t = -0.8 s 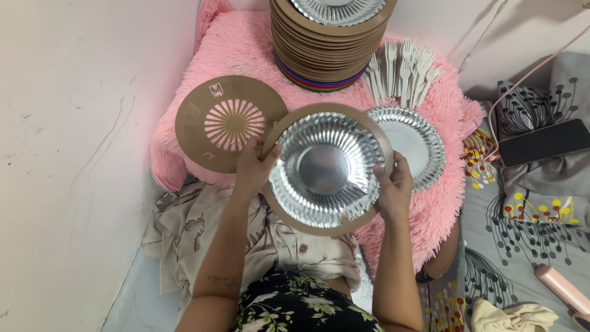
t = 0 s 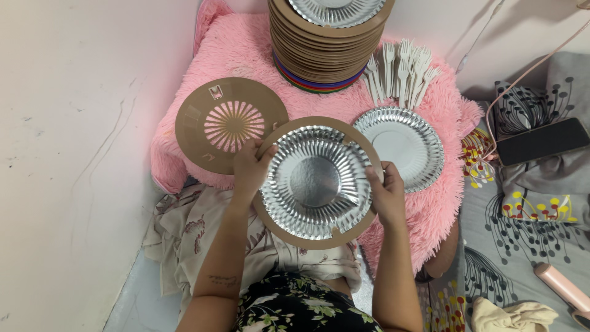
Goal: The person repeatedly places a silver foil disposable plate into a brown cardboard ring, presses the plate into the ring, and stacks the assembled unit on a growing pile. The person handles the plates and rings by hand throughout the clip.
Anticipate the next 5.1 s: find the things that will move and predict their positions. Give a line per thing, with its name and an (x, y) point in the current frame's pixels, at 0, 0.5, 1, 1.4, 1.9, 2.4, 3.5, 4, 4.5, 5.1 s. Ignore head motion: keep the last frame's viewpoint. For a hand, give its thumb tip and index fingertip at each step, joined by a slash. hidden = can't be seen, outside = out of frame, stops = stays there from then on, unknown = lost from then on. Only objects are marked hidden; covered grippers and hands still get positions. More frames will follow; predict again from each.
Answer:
brown holder with foil plate: (316, 183) (318, 137) outside outside stops
brown slotted plate holder: (232, 124) (232, 124) (235, 123) (236, 127) (270, 148) (273, 162) (298, 173) (294, 178) (298, 189) (321, 152)
silver foil plate: (398, 148) (398, 148) (398, 148) (398, 148) (398, 150) (334, 161) (298, 180) (291, 190) (296, 196) (320, 157)
left hand: (275, 145)/(264, 146) (242, 139)/(242, 134) (205, 150)/(186, 144) (204, 151)/(183, 144) (215, 138)/(217, 130) (229, 141)/(233, 149) (254, 142)/(257, 135) (262, 158)/(255, 138) (266, 161)/(263, 138) (279, 170)/(261, 149)
right hand: (370, 170)/(371, 168) (384, 162)/(382, 150) (377, 13)/(373, 15) (409, 92)/(427, 83) (438, 156)/(447, 158) (382, 164)/(388, 156) (342, 170)/(346, 159) (328, 156)/(348, 131) (329, 156)/(342, 143) (367, 147)/(374, 159)

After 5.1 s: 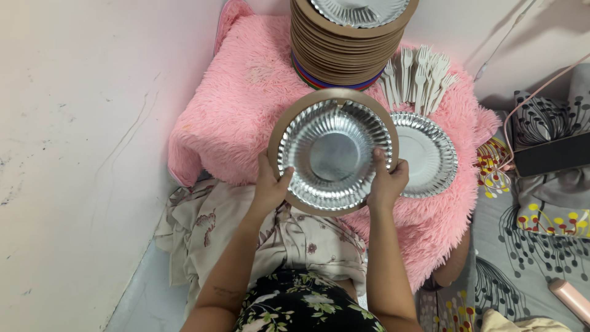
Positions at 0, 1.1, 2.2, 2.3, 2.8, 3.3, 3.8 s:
brown slotted plate holder: (333, 152) (343, 140) (326, 148) (326, 148) (315, 157) (326, 203) (319, 202)
silver foil plate: (334, 154) (343, 142) (328, 149) (328, 149) (317, 157) (322, 208) (319, 206)
left hand: (290, 169)/(275, 148) (286, 157)/(292, 157) (283, 166)/(291, 159) (283, 166)/(286, 158) (275, 157)/(268, 150) (299, 164)/(285, 169) (298, 167)/(286, 163)
right hand: (379, 151)/(385, 163) (391, 160)/(393, 164) (293, 177)/(290, 160) (291, 180)/(291, 169) (311, 171)/(312, 155) (330, 150)/(344, 144) (337, 156)/(350, 143)

